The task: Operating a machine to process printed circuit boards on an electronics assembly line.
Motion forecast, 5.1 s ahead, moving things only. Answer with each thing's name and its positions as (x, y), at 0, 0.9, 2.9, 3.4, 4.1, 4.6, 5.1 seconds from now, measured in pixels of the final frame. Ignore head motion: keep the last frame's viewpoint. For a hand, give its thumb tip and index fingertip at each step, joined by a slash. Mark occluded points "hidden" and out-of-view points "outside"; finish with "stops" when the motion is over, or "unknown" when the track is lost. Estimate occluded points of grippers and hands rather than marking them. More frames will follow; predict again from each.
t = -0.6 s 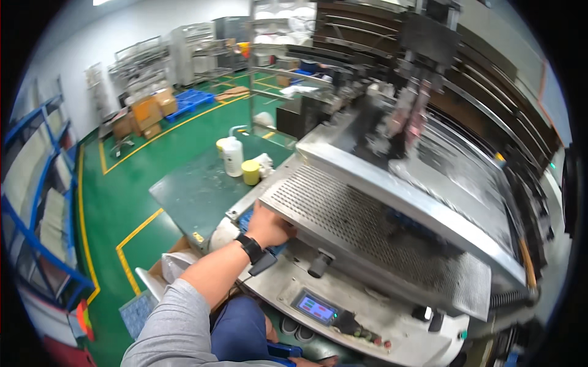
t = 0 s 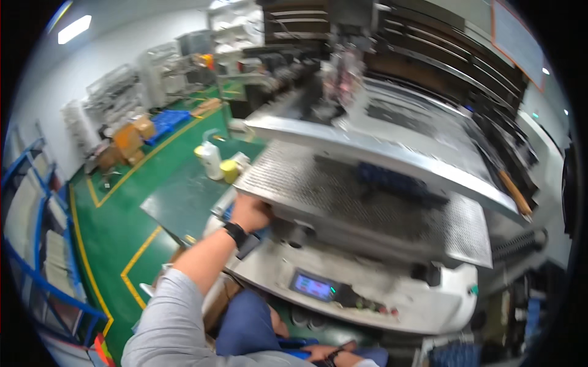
blue plastic stool: (296, 348) (296, 348) (296, 348) (296, 348) (254, 353) (302, 350) (302, 350)
left hand: (269, 207)/(273, 195) (281, 208)/(273, 185) (276, 207)/(276, 189) (261, 228)/(251, 212) (248, 357)/(262, 362) (229, 363)/(228, 362) (223, 250)/(218, 238)
right hand: (304, 361)/(302, 351) (426, 231)/(428, 228) (453, 202)/(450, 188) unknown

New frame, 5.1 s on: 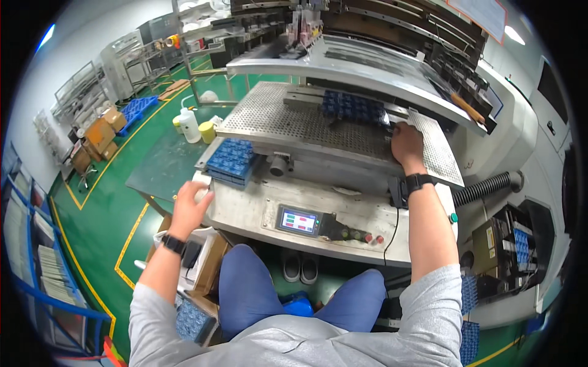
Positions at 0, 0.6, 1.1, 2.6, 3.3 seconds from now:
blue printed circuit board: (354, 107) (354, 107) (354, 107) (447, 163) (446, 163)
blue printed circuit board: (231, 156) (231, 156) (231, 156) (279, 107) (354, 119)
left hand: (209, 197)/(204, 187) (249, 175)/(234, 155) (241, 183)/(230, 166) (248, 111)/(251, 119) (327, 107)/(323, 104)
right hand: (397, 128)/(398, 126) (393, 132)/(394, 131) (393, 130)/(396, 131) (472, 164)/(474, 158) (384, 139)/(388, 127)

